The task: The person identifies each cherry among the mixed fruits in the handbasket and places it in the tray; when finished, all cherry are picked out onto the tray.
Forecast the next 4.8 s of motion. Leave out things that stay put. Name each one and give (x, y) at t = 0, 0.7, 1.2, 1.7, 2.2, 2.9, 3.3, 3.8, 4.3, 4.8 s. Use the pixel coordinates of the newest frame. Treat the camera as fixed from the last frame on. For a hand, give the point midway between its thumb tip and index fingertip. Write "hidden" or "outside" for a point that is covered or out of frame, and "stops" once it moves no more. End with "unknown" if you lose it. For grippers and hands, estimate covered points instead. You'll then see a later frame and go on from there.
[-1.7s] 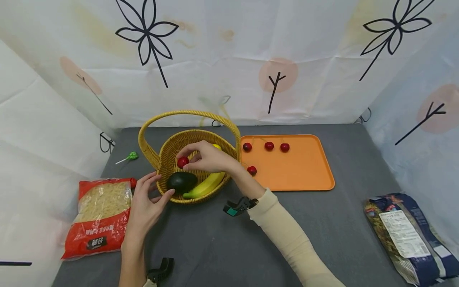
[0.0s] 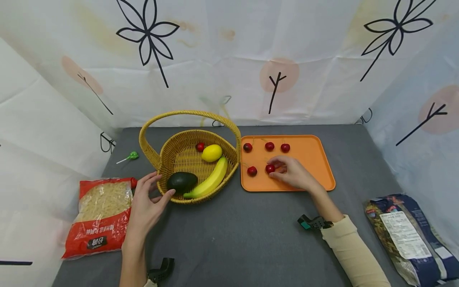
red cherry: (200, 147) (200, 147) (200, 147) (200, 147) (193, 147) (185, 148) (178, 158) (175, 157) (188, 161) (246, 173)
right hand: (268, 170) (273, 164) (245, 170) (184, 153) (179, 145) (177, 151) (174, 159) (171, 158) (184, 162) (243, 176)

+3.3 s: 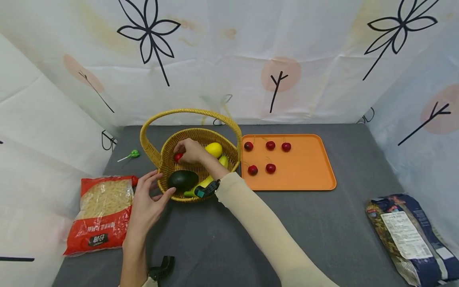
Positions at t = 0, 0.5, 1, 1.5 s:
red cherry: (179, 157) (176, 156) (189, 160) (247, 172)
right hand: (174, 158) (171, 157) (185, 161) (243, 175)

